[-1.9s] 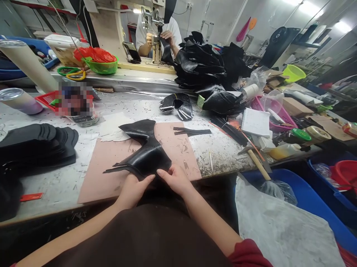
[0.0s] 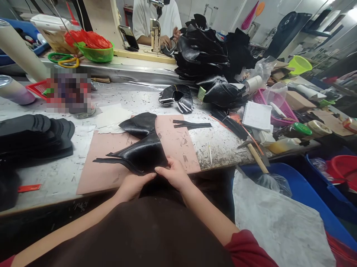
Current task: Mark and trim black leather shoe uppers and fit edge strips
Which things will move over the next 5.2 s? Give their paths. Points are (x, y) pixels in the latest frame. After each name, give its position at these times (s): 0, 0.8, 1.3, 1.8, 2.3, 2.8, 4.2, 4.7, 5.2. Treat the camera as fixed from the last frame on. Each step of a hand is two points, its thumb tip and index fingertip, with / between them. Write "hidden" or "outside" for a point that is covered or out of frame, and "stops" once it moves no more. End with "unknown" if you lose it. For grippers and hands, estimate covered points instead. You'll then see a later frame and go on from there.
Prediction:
glossy black leather shoe upper: (143, 145) (158, 139) (156, 140) (155, 141) (156, 140) (156, 140) (154, 152) (132, 144) (147, 149)
black zipper edge strip: (128, 167) (168, 164) (181, 162) (177, 163) (177, 163) (177, 162) (202, 161) (124, 173) (23, 151)
thin white marking pen with yellow end: (210, 155) (198, 138) (216, 147) (191, 160) (191, 161) (191, 161) hidden (203, 154) (203, 154)
left hand: (158, 171)/(155, 165) (168, 183)/(170, 183) (175, 176)/(177, 175) (176, 180)/(176, 175) (177, 178)/(177, 174) (177, 178)/(176, 175) (145, 182)/(148, 183) (117, 170)/(114, 173) outside
right hand: (155, 168)/(157, 167) (195, 148)/(197, 137) (213, 151)/(213, 149) (188, 160)/(186, 165) (187, 160)/(185, 166) (188, 160)/(186, 165) (226, 147)/(225, 146) (139, 165)/(131, 168) (121, 128)/(117, 130)

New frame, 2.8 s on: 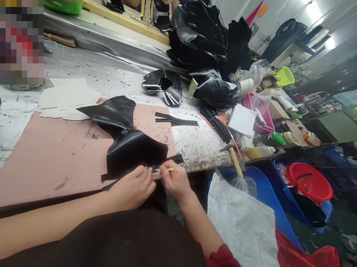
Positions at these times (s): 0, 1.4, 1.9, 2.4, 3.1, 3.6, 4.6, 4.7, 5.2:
glossy black leather shoe upper: (127, 137) (120, 153) (76, 144) (113, 147) (82, 206) (102, 210) (105, 211) (105, 210) (115, 206)
black zipper edge strip: (152, 167) (180, 170) (55, 189) outside (54, 133) (56, 146) (66, 152) (72, 156) (86, 169)
thin white marking pen with yellow end: (166, 170) hidden (187, 159) stops
left hand: (148, 187)/(148, 182) (102, 194)/(107, 195) (31, 192)/(38, 190) unknown
right hand: (163, 167)/(160, 172) (208, 158)/(207, 157) (84, 179)/(70, 182) (75, 116)/(70, 118) (41, 184)/(38, 185) (74, 170)/(83, 170) (90, 171)/(94, 174) (91, 173)/(92, 176) (98, 172)/(104, 172)

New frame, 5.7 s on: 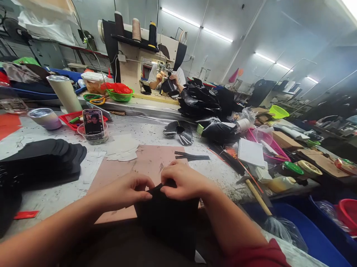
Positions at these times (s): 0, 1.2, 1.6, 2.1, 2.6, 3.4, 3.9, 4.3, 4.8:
glossy black leather shoe upper: (167, 217) (164, 213) (162, 215) (161, 214) (161, 214) (159, 213) (160, 211) stops
black zipper edge strip: (156, 189) (162, 184) (161, 183) (166, 176) (173, 166) (168, 174) (170, 173) (173, 161) (173, 162)
left hand: (153, 197)/(154, 198) (165, 188)/(155, 193) (162, 191)/(162, 190) (164, 188)/(164, 182) (166, 179)/(160, 183) (169, 181)/(167, 181) (171, 179)/(168, 180) (166, 171)/(160, 175) (168, 173)/(167, 174)
right hand: (164, 190)/(164, 189) (169, 183)/(168, 186) (166, 185)/(170, 190) (173, 178)/(176, 182) (171, 176)/(173, 174) (173, 177)/(179, 180) (173, 176)/(178, 180) (173, 174)/(171, 172) (174, 174)/(177, 175)

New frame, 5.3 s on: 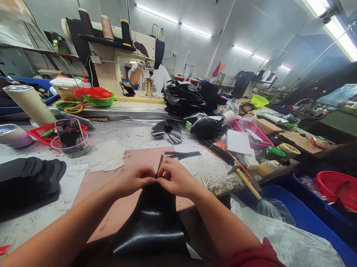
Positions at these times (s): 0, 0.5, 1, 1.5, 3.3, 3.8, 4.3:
glossy black leather shoe upper: (152, 221) (153, 222) (156, 223) (165, 218) (138, 126) stops
black zipper edge strip: (158, 168) (158, 172) (156, 177) (159, 171) hidden hidden hidden
left hand: (158, 180)/(153, 183) (154, 181)/(152, 184) (151, 183)/(151, 186) (153, 178)/(150, 185) unknown
right hand: (160, 181)/(158, 181) (157, 180)/(159, 182) (159, 181)/(160, 178) (161, 180)/(165, 176) (167, 180)/(163, 180) (165, 191)/(162, 191) (162, 195)/(156, 195)

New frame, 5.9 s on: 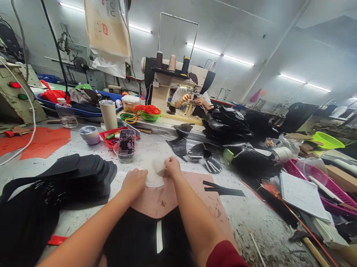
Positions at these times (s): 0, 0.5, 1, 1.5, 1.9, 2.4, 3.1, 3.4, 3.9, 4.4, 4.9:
flat black leather upper with white tape: (152, 237) (152, 237) (152, 237) (152, 237) (152, 237) (152, 237) (152, 237) (152, 237) (152, 237) (152, 237) (175, 238)
white reinforcement patch: (158, 166) (194, 179) (199, 190) (197, 198) (202, 209) (201, 206) (195, 207) (195, 207) (192, 208) (209, 218) (209, 218)
white reinforcement patch: hidden hidden (166, 176) (154, 169) (154, 169) (154, 169) (154, 169) (154, 169) (154, 169) (154, 169) (171, 177)
left hand: (141, 177)/(146, 177) (189, 189)/(185, 187) (158, 172)/(158, 176) (186, 186)/(181, 193) (196, 203)/(187, 201) (197, 210)/(187, 207) (182, 203)/(182, 200) (182, 202)/(182, 200) (175, 203)/(172, 203) (154, 255)/(163, 236) (151, 209)/(156, 217)
right hand: (165, 163)/(164, 164) (200, 182)/(200, 183) (206, 195)/(205, 196) (211, 215)/(206, 204) (211, 211)/(213, 210) (209, 220)/(206, 218) (206, 212)/(201, 210) (205, 212)/(200, 211) (205, 210)/(198, 202) (161, 188)/(160, 187) (173, 181)/(175, 182)

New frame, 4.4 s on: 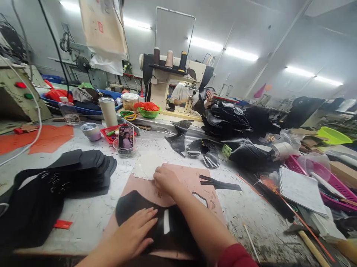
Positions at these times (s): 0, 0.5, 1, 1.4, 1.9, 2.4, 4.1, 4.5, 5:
flat black leather upper with white tape: (163, 224) (166, 226) (164, 235) stops
white reinforcement patch: (150, 167) (166, 171) (142, 206) (138, 216) (139, 208) (140, 208) (266, 174) stops
left hand: (148, 240)/(157, 224) (144, 199)/(149, 206) (133, 211)/(130, 205) (125, 220)/(122, 213) (127, 210)/(125, 207) (127, 211)/(127, 212) (149, 181)/(147, 186) (138, 183)/(139, 187) (187, 191)/(189, 189)
right hand: (157, 181)/(155, 180) (166, 173)/(168, 174) (149, 214)/(145, 207) (151, 215)/(148, 210) (151, 207)/(147, 203) (152, 206)/(150, 205) (212, 184)/(205, 180) (203, 178)/(197, 175) (248, 189)/(244, 182)

